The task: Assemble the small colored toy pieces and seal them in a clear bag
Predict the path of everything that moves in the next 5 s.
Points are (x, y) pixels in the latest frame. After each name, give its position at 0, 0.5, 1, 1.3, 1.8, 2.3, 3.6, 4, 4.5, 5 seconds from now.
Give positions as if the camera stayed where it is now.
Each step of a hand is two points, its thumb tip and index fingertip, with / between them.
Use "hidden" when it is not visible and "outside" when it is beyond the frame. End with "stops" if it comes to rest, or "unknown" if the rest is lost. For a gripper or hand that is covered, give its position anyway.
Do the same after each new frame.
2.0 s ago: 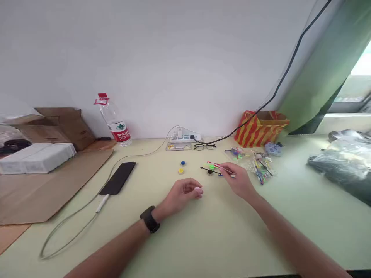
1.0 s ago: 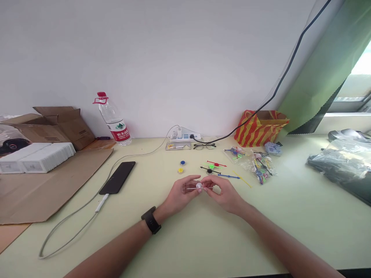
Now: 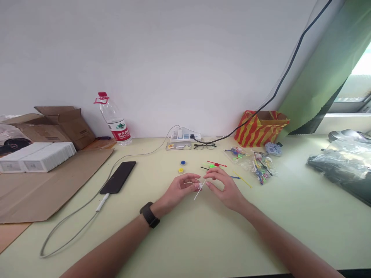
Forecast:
right hand: (209, 182)/(205, 180) (215, 180)/(209, 175) (218, 174)/(207, 174) (209, 181)/(209, 177) (205, 188)/(203, 188) (211, 184)/(211, 168) (213, 184)/(213, 169) (211, 180)/(212, 176) (205, 188)/(206, 180) (211, 184)/(210, 172)

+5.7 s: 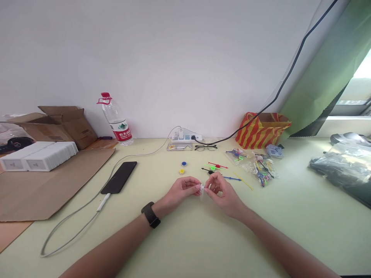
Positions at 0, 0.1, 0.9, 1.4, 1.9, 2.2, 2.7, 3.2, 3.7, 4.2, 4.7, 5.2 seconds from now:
white round spinner base: (202, 188) (202, 188) (208, 184) stops
white spinner arrow: (203, 189) (204, 189) (209, 184) stops
yellow round spinner base: (182, 171) (182, 171) (182, 171) (183, 172) (184, 172) (187, 178) (192, 180) (196, 185) (196, 182) (201, 187) stops
yellow spinner arrow: (246, 184) (246, 184) (246, 184) (246, 184) (246, 184) (240, 180) (230, 173) (221, 167) (220, 173) (202, 189) (200, 189) (204, 189)
left hand: (202, 188)/(202, 187) (202, 188)/(202, 187) (202, 190)/(202, 181) (191, 180)/(192, 174) (184, 178)/(185, 171) (188, 180)/(189, 177) (198, 185)/(196, 179) (202, 188)/(201, 185) (202, 185)/(201, 181) (208, 195)/(208, 187) (205, 191)/(207, 184) (202, 188)/(206, 185)
right hand: (206, 188)/(209, 186) (206, 188)/(209, 186) (211, 186)/(209, 180) (211, 183)/(210, 178) (222, 177)/(219, 170) (243, 176)/(243, 177) (246, 176)/(246, 179) (225, 169)/(223, 170) (221, 172)/(216, 172) (207, 187)/(202, 184) (209, 190)/(203, 187) (209, 188)/(204, 186)

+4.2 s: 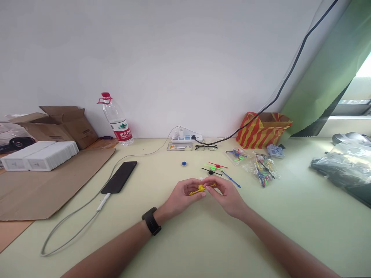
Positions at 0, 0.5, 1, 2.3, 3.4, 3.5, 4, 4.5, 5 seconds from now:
left hand: (207, 195)/(208, 187) (205, 191)/(207, 184) (202, 188)/(206, 185) (202, 188)/(203, 186) (201, 186)/(201, 187) (201, 186)/(201, 187) (200, 184)/(199, 184) (202, 187)/(202, 187) (204, 190)/(205, 190)
right hand: (206, 187)/(202, 184) (209, 190)/(202, 187) (209, 188)/(204, 186) (207, 190)/(206, 180) (215, 183)/(209, 176) (215, 181)/(210, 179) (214, 177)/(215, 168) (208, 186)/(208, 174) (209, 187)/(208, 176)

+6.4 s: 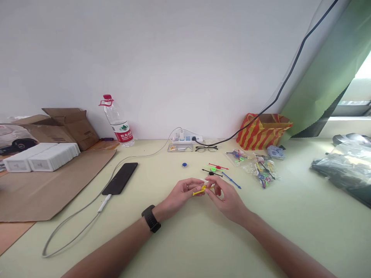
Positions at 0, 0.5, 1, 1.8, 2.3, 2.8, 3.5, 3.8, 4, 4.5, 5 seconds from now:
yellow round spinner base: (203, 188) (204, 189) (203, 189) (205, 192) (204, 192) (204, 189) (206, 176) stops
yellow spinner arrow: (202, 191) (202, 192) (202, 189) (203, 192) (204, 194) (205, 187) (208, 178) stops
blue round spinner base: (184, 164) (184, 164) (184, 164) (184, 164) (184, 164) (184, 164) (184, 164) (184, 164) (185, 168) (186, 178) (199, 187)
blue spinner arrow: (231, 180) (231, 180) (231, 180) (231, 180) (231, 180) (231, 180) (228, 178) (228, 176) (231, 173) (226, 170) (197, 191)
left hand: (203, 188)/(208, 185) (206, 195)/(210, 187) (206, 192)/(208, 188) (207, 197)/(205, 195) (203, 196)/(201, 190) (199, 194)/(202, 187) (202, 198)/(206, 183) (193, 185)/(189, 165) (192, 183)/(191, 166) (188, 180)/(189, 175) (205, 194)/(206, 186)
right hand: (209, 191)/(205, 181) (207, 191)/(204, 186) (206, 194)/(204, 183) (208, 197)/(205, 184) (207, 193)/(205, 192) (211, 190)/(207, 189) (226, 180)/(221, 175) (234, 179)/(232, 183) (237, 177)/(235, 180) (226, 172)/(222, 173) (207, 190)/(200, 187)

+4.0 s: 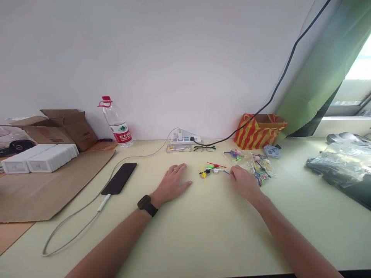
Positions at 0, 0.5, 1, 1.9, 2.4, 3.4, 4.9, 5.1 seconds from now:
blue round spinner base: (183, 167) (183, 177) (196, 185) (196, 189) (196, 187) stops
blue spinner arrow: (227, 172) (222, 169) (194, 188) (196, 190) (195, 188) (197, 187) stops
left hand: (190, 183)/(189, 166) (186, 179)/(187, 174) (202, 192)/(203, 185) (202, 193)/(202, 191) (196, 184)/(201, 186) (197, 187)/(196, 184) stops
right hand: (234, 176)/(232, 179) (223, 171)/(219, 172) (204, 188)/(198, 185) (205, 192)/(198, 187) (205, 185)/(203, 182) (209, 189)/(209, 169) (210, 183)/(207, 180) (206, 186)/(207, 179)

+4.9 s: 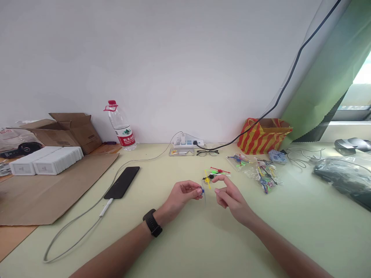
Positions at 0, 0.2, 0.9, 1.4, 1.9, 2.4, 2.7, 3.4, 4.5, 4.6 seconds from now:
white round spinner base: hidden hidden hidden hidden (220, 177) (218, 178) (216, 181) (208, 199) (211, 200) (211, 200)
white spinner arrow: hidden hidden hidden hidden (220, 175) (218, 177) (216, 180) (208, 197) (212, 198) (212, 198)
yellow round spinner base: (208, 180) (208, 180) (208, 180) (208, 180) (208, 180) (205, 183) (203, 186) hidden (196, 201) (196, 201)
yellow spinner arrow: (209, 181) (209, 181) (209, 181) (209, 181) (209, 181) (206, 185) (204, 189) (205, 206) (196, 200) (196, 200)
blue round spinner base: (202, 191) (202, 192) (195, 180) (193, 179) (190, 182) (192, 186) (191, 183) hidden (196, 187) (196, 187)
blue spinner arrow: (204, 192) (204, 193) (195, 180) (193, 179) (190, 183) (192, 188) (191, 185) (200, 181) (196, 186) (196, 186)
black arrow spinner: (211, 177) (211, 177) (211, 177) (211, 177) (211, 177) (210, 179) (207, 183) (193, 196) stops
green arrow spinner: (214, 173) (214, 173) (214, 173) (214, 173) (214, 173) (212, 175) (209, 178) (197, 189) stops
red arrow spinner: (220, 171) (220, 171) (220, 171) (220, 171) (220, 171) (217, 171) (213, 174) (204, 191) stops
left hand: (203, 191)/(202, 191) (204, 193)/(202, 192) (193, 180)/(196, 179) (192, 182)/(194, 179) (195, 182)/(191, 178) (197, 189)/(195, 187) (195, 184)/(193, 176) (204, 203)/(205, 181) (206, 153)/(206, 152) (204, 148)/(205, 149)
right hand: (216, 189)/(212, 186) (212, 192)/(212, 185) (216, 186)/(215, 181) (217, 187)/(214, 183) (221, 180)/(221, 168) (218, 185)/(215, 174) (216, 188)/(212, 176) (207, 202)/(200, 191) (207, 151)/(204, 148) (204, 148)/(203, 148)

